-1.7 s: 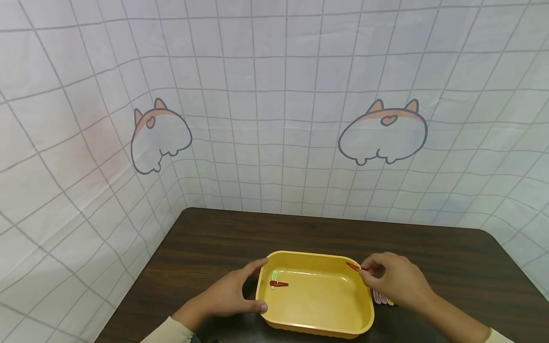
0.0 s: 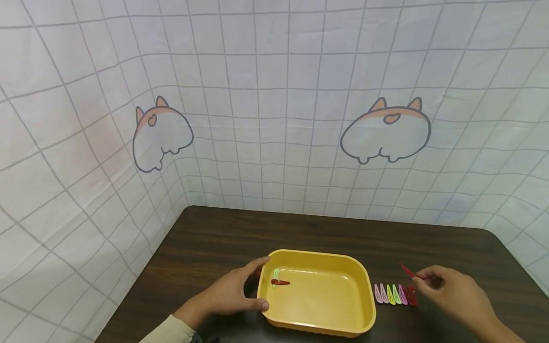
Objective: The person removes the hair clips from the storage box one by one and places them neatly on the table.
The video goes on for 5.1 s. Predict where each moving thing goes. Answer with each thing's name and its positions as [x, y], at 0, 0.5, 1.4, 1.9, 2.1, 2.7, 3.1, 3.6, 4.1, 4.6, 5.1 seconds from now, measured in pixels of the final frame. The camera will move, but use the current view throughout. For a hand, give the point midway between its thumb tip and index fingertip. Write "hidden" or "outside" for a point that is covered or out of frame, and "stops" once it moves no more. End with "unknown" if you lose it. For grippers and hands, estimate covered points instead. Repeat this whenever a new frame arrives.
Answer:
red snap hair clip: [409, 272] [416, 281] [420, 292] [420, 294] stops
right hand: [407, 276] [413, 283] [417, 293] [416, 297] [416, 297] [415, 299] [414, 299] [413, 295] [399, 275] [369, 269] [357, 267]

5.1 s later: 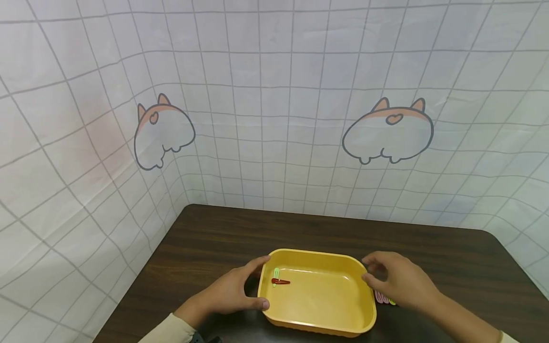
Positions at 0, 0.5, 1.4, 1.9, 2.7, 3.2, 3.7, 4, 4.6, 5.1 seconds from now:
right hand: [357, 268] [342, 270] [316, 271] [304, 275] [292, 278] [288, 280] [288, 279] stops

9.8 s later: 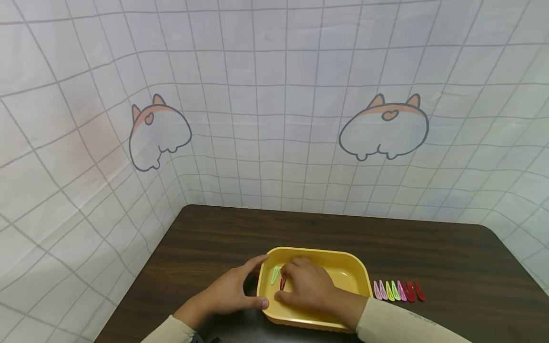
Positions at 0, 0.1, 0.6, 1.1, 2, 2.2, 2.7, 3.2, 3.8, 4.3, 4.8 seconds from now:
red snap hair clip: [283, 282] [283, 282] [283, 282] [284, 280] [302, 274] [309, 272] [331, 266] [351, 262] [370, 263] [387, 262] [398, 268]
right hand: [278, 281] [278, 281] [279, 281] [280, 281] [298, 275] [304, 274] [323, 267] [343, 262] [362, 263] [377, 263] [388, 267]

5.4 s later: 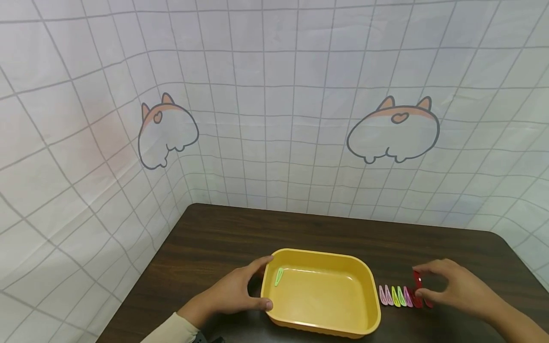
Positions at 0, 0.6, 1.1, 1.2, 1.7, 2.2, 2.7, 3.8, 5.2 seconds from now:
red snap hair clip: [418, 280] [426, 290] [432, 294] [432, 295] [431, 297] [432, 302] stops
right hand: [407, 278] [416, 288] [422, 291] [422, 292] [422, 293] [416, 277] [394, 258] [337, 260] [291, 274]

